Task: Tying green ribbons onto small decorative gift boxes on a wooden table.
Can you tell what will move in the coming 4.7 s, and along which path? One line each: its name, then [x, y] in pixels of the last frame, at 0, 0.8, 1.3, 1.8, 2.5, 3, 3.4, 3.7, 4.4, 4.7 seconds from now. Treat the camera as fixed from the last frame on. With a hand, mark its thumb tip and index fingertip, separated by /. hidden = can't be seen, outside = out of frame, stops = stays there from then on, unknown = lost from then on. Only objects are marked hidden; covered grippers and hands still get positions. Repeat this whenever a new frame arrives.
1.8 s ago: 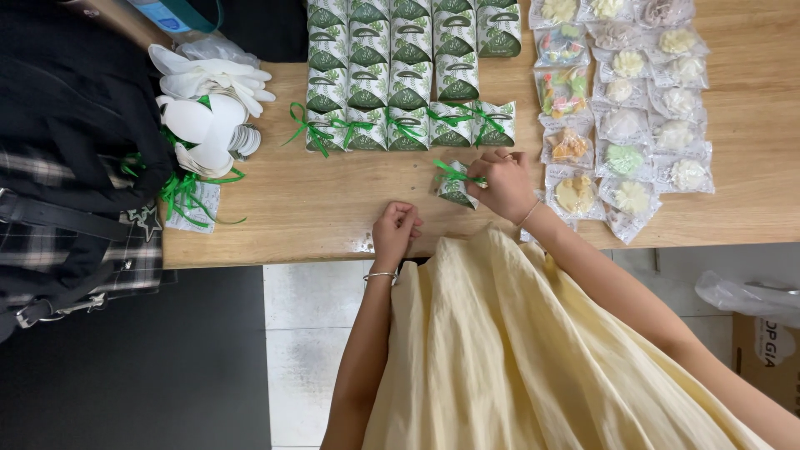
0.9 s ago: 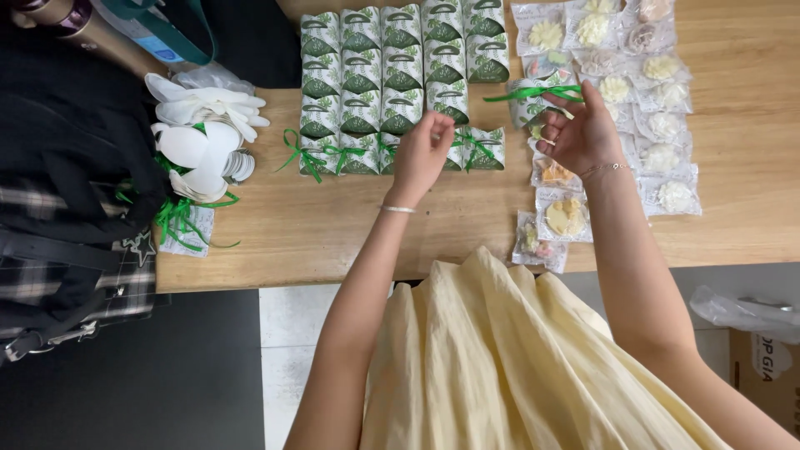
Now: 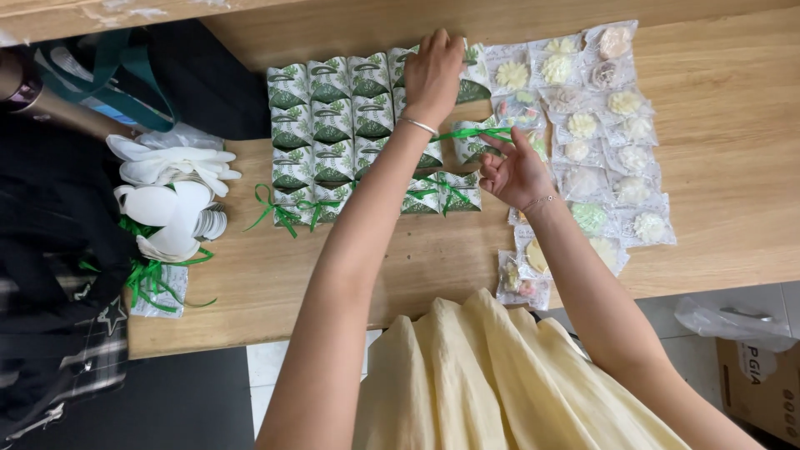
green and white gift box with ribbon bow: [476, 141] [447, 141] stops
green and white leaf-print gift box: [466, 77] [438, 252] [451, 241] [437, 243] stops
green ribbon strip: hidden hidden hidden [146, 269] [198, 279] [371, 291] [472, 280] [465, 274] [459, 278] [450, 257]
left hand: [459, 66]/[453, 55] [440, 244]/[433, 240] [443, 243]/[440, 223] [182, 264]/[164, 262] [260, 295]/[261, 291] [446, 296]/[440, 287] [428, 269]/[423, 256] [429, 234]/[427, 229] [453, 236]/[441, 231] [427, 197]/[422, 192]
right hand: [515, 126]/[482, 136] [513, 149]/[503, 148] [522, 216]/[513, 213] [502, 211]/[495, 209] [476, 230]/[467, 229] [436, 287]/[428, 278] [471, 270]/[471, 270] [467, 259]/[468, 268] [456, 245]/[455, 252] [455, 259]/[454, 248]

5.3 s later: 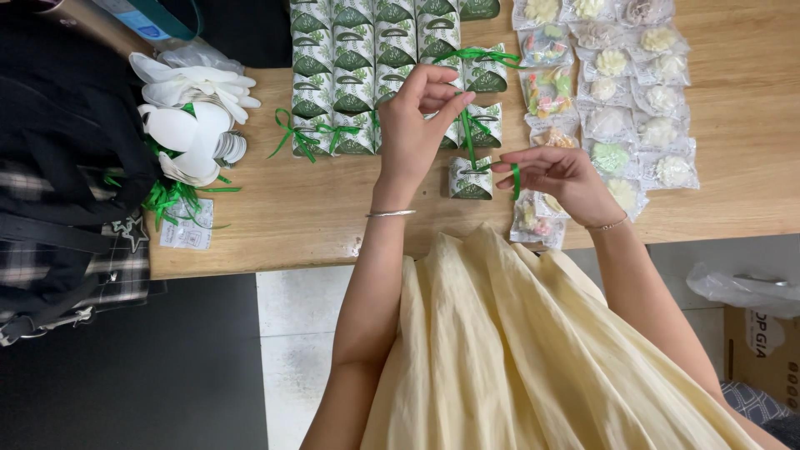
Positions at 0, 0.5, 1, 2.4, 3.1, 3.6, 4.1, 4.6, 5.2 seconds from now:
green ribbon strip: [476, 167] [476, 148] [474, 152] [473, 162] [478, 168] [470, 163] [463, 167] [460, 171] [455, 169]
left hand: [468, 95]/[451, 78] [488, 100]/[474, 83] [493, 134]/[481, 86] [475, 153]/[468, 147] [474, 159]/[473, 155] [462, 160]/[467, 160] [375, 161]/[375, 164] [373, 159]/[368, 161] [437, 179]/[431, 174]
right hand: [524, 175]/[505, 162] [501, 114]/[494, 125] [483, 131]/[482, 148] [484, 160]/[483, 149] [490, 168]/[475, 150] [483, 160]/[482, 158] [540, 167]/[536, 177] [536, 177]/[541, 189] [475, 186]/[486, 174]

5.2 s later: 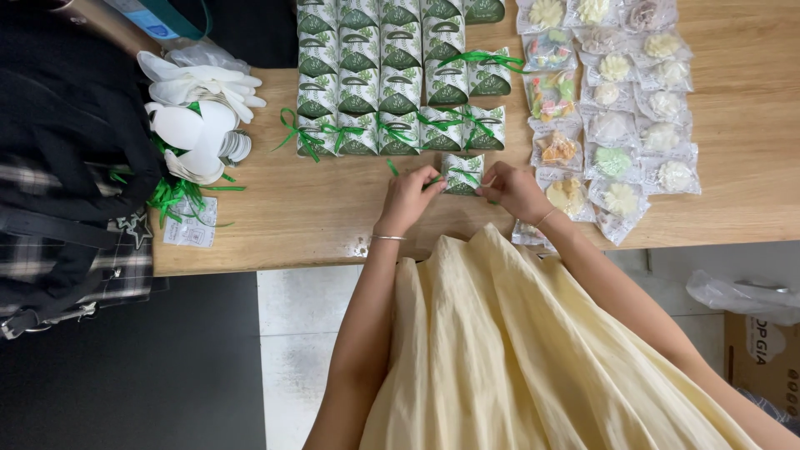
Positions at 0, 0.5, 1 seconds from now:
left hand: [443, 183]/[437, 178] [451, 170]/[458, 169] [463, 166]/[464, 157]
right hand: [481, 190]/[491, 179] [480, 184]/[475, 184] [476, 165]/[473, 159]

